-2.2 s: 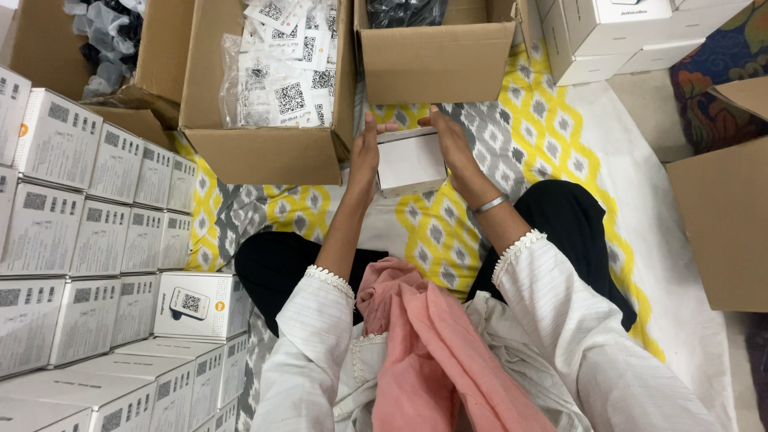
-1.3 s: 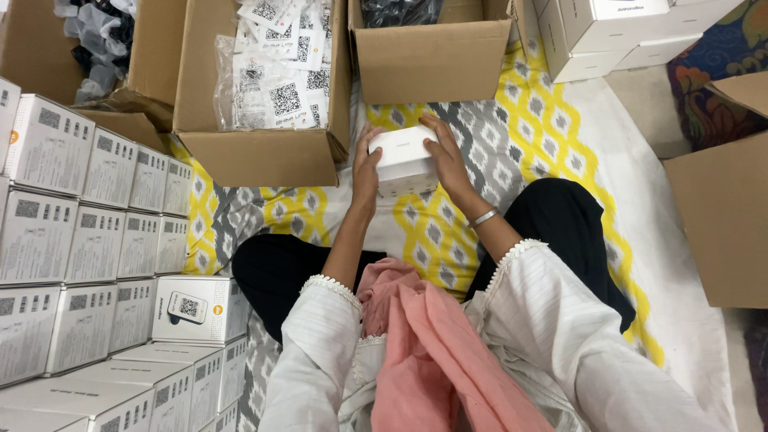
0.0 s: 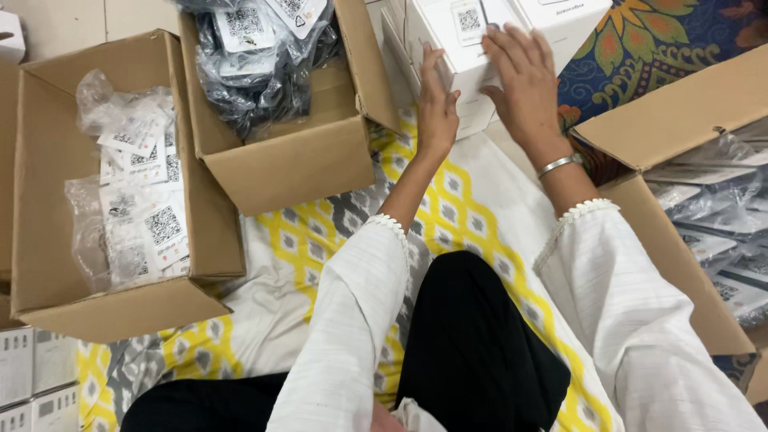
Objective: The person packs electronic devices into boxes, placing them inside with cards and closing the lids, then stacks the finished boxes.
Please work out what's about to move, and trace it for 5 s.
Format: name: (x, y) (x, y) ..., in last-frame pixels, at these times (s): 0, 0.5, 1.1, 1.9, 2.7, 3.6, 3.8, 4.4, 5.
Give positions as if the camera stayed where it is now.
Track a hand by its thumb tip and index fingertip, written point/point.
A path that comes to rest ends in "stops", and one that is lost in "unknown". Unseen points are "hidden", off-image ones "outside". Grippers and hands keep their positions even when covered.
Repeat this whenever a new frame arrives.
white product box: (468, 46) (472, 45) hidden hidden (501, 46) stops
white product box: outside outside outside outside (260, 346) (330, 290) (319, 286) (319, 315) (321, 308)
left hand: (455, 96)/(438, 49) (431, 105)/(420, 58) (101, 339)/(59, 337) outside (300, 329)/(283, 311) (306, 312)/(298, 292) (305, 308)/(306, 295) (299, 319)/(296, 305) (344, 308)/(340, 300)
right hand: (484, 92)/(491, 36) (481, 85)/(481, 33) (171, 333)/(156, 313) outside (340, 320)/(316, 340) (359, 302)/(367, 260) (351, 306)/(354, 263) (333, 361)/(329, 295) (355, 312)/(350, 289)

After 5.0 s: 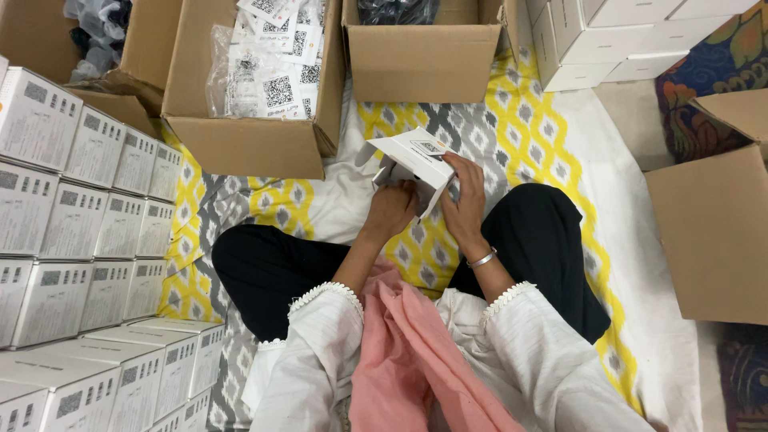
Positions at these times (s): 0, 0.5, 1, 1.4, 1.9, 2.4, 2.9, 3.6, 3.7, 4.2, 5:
white product box: (412, 170) (410, 174) (414, 146) stops
QR-code device in plastic bag: hidden hidden hidden outside outside (403, 60) (436, 173) (412, 204) (405, 202) (400, 191) (406, 189)
left hand: (415, 196)/(411, 193) (421, 204)/(413, 209) (418, 108)/(414, 111) outside outside (366, 97)/(385, 71) (406, 219)/(392, 180) (395, 182)/(413, 166) (387, 178)/(406, 164) (372, 151)/(376, 144) (416, 167)/(420, 150)
right hand: (441, 182)/(446, 156) (457, 121)/(466, 108) (434, 121)/(467, 89) (442, 106)/(470, 76) (451, 100)/(476, 77) (488, 109)/(475, 96) (461, 143)/(455, 137) (420, 174)/(418, 147) (420, 171)/(419, 145) (428, 181)/(433, 173) (410, 166)/(405, 153)

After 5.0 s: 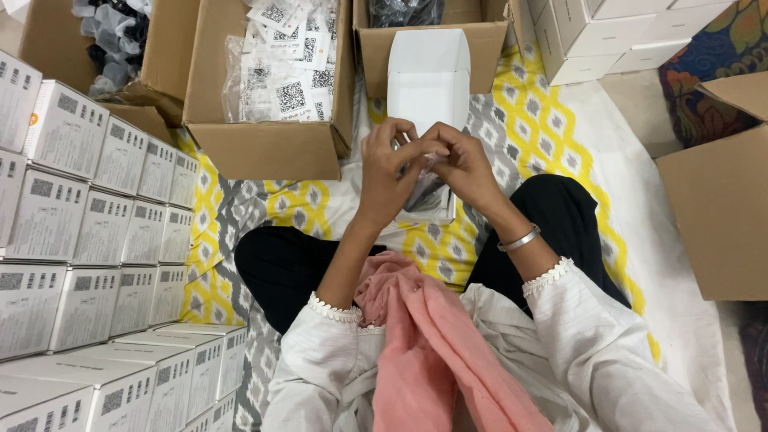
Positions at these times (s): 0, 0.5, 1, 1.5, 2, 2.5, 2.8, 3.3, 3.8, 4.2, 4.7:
white product box: (428, 132) (428, 132) (428, 132) (428, 132) (420, 162) (426, 164) (426, 168) (425, 166) (427, 160) (429, 159) (427, 153)
QR-code device in plastic bag: (422, 182) (408, 194) (401, 166) (416, 194) (434, 177) (427, 172) (429, 172) (426, 172) (427, 167) (431, 166) (417, 160)
left hand: (432, 160)/(437, 143) (408, 209)/(396, 174) (392, 163)/(391, 160) (445, 172)/(436, 149) (404, 148)/(411, 146) (413, 197)/(402, 164) (414, 210)/(408, 168) (402, 202)/(412, 177) (416, 198)/(406, 161) (413, 163)/(395, 139) (378, 100)/(389, 106)
right hand: (425, 160)/(420, 147) (453, 130)/(459, 110) (461, 154)/(447, 154) (434, 198)/(431, 180) (446, 191)/(435, 196) (441, 183)/(428, 190) (435, 197)/(431, 187) (435, 209)/(447, 168) (440, 202)/(434, 171) (446, 173)/(445, 154) (477, 131)/(467, 118)

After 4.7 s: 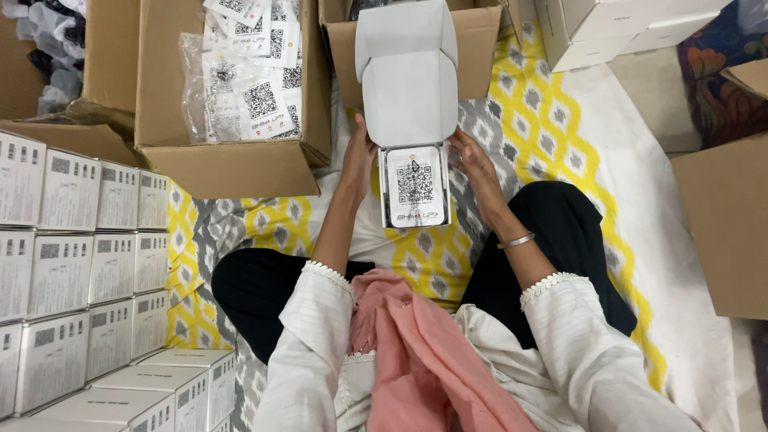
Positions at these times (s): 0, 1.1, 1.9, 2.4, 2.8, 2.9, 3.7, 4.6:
white product box: (414, 170) (412, 173) (412, 173) (412, 173) (412, 173) (412, 173) (412, 180) (415, 206)
white QR-code card: hidden (299, 89) (304, 102) (428, 184) (411, 191) (412, 190) (415, 197) hidden
left hand: (357, 116)/(371, 117) (279, 97)/(284, 87) (284, 125)/(277, 113) (417, 194)/(405, 169) (361, 143)/(354, 134) (350, 129)/(355, 123) (358, 147)/(364, 128) (381, 184)/(382, 165)
right hand: (467, 148)/(456, 130) (276, 147)/(288, 142) (376, 186)/(386, 153) (430, 194)/(448, 164) (397, 204)/(407, 171) (396, 203)/(407, 170) (456, 197)/(450, 194) (458, 182)/(448, 177)

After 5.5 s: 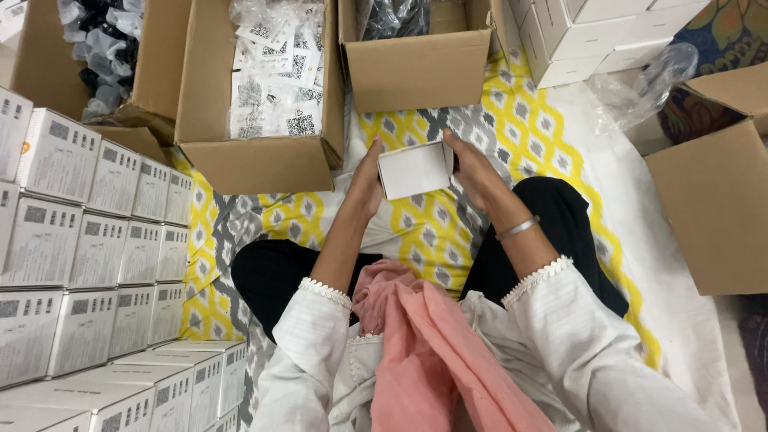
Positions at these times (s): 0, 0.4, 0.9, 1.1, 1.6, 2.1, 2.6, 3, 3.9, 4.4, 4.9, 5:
white product box: (415, 169) (410, 155) (405, 158) (455, 134) outside outside outside hidden hidden hidden hidden hidden
white product box: hidden hidden hidden hidden hidden hidden hidden (31, 431) (60, 309) (410, 191) (437, 189) (430, 187)
left hand: (377, 140)/(387, 144) (387, 149)/(373, 130) (403, 170)/(376, 146) (447, 154)/(419, 114) outside outside outside (236, 157)/(200, 142) (102, 278)/(38, 301) (373, 183)/(370, 180) (401, 208)/(400, 206) (394, 207)/(388, 205)
right hand: (449, 135)/(439, 143) (435, 148)/(437, 125) (428, 172)/(434, 126) (475, 151)/(487, 106) outside outside outside (270, 162)/(256, 142) (149, 239)/(144, 263) (456, 144)/(435, 159) (458, 171)/(457, 161) (452, 168)/(453, 152)

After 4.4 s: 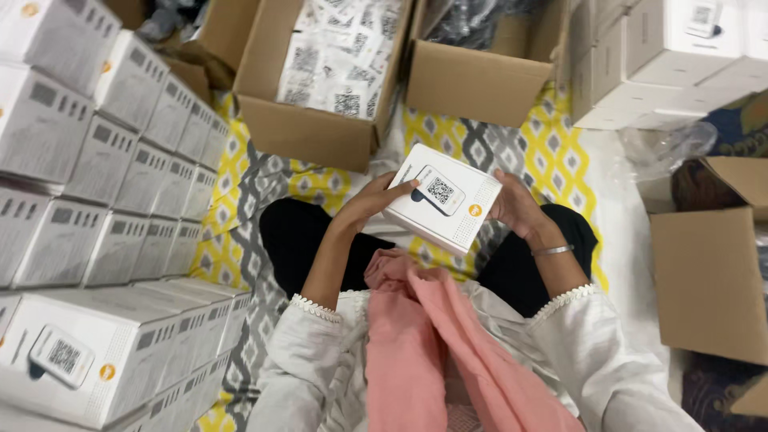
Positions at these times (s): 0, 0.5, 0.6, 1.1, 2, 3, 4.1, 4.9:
white product box: (442, 198) (463, 201) (458, 197) (457, 191) (463, 181) (448, 174) (445, 169) (443, 169)
left hand: (411, 181)/(406, 175) (424, 208)/(422, 205) (418, 205)/(410, 200) (424, 192)/(424, 187) (441, 188)/(443, 196) (423, 207)/(424, 197) (430, 188)/(428, 175) (426, 186)/(416, 174)
right hand: (499, 168)/(473, 174) (491, 192)/(491, 181) (486, 187)/(490, 171) (462, 235)/(480, 171) (539, 140)/(539, 146) (451, 222)/(449, 217) (449, 210)/(445, 202) (460, 197)/(478, 182)

